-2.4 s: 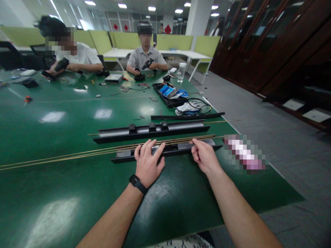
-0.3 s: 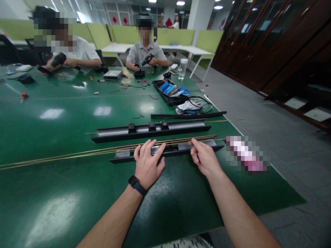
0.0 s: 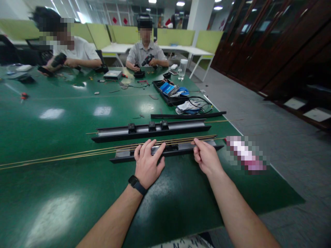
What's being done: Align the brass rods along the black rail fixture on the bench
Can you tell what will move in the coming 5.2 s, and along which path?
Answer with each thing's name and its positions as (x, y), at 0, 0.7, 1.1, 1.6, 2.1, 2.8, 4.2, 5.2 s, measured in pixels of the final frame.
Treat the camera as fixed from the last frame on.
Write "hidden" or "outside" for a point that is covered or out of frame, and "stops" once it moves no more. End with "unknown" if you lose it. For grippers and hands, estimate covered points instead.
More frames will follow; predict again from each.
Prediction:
long thin brass rod: (135, 147) (137, 147) (138, 147) (140, 146) (141, 146) (144, 146) (149, 145) (154, 145)

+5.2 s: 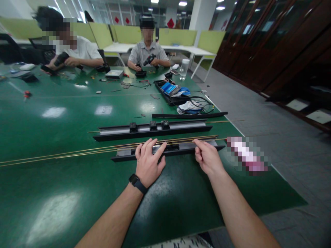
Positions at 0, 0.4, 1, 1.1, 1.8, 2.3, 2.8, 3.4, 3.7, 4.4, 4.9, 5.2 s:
long thin brass rod: (155, 145) (158, 144) (158, 145) (158, 144) (160, 144) (160, 144) (162, 144) (162, 144) (165, 143) (169, 143) stops

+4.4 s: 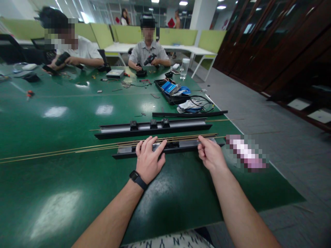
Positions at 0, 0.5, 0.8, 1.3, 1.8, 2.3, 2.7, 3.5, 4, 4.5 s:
long thin brass rod: (170, 141) (170, 141) (172, 141) (174, 140) (174, 140) (178, 140) (178, 140) (181, 140) (181, 140) (185, 139)

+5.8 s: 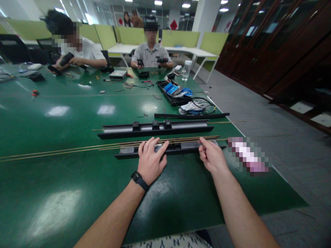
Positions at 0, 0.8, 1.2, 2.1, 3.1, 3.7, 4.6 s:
long thin brass rod: (189, 141) (192, 141) (193, 141) (196, 140) (197, 140) (198, 140) (201, 140)

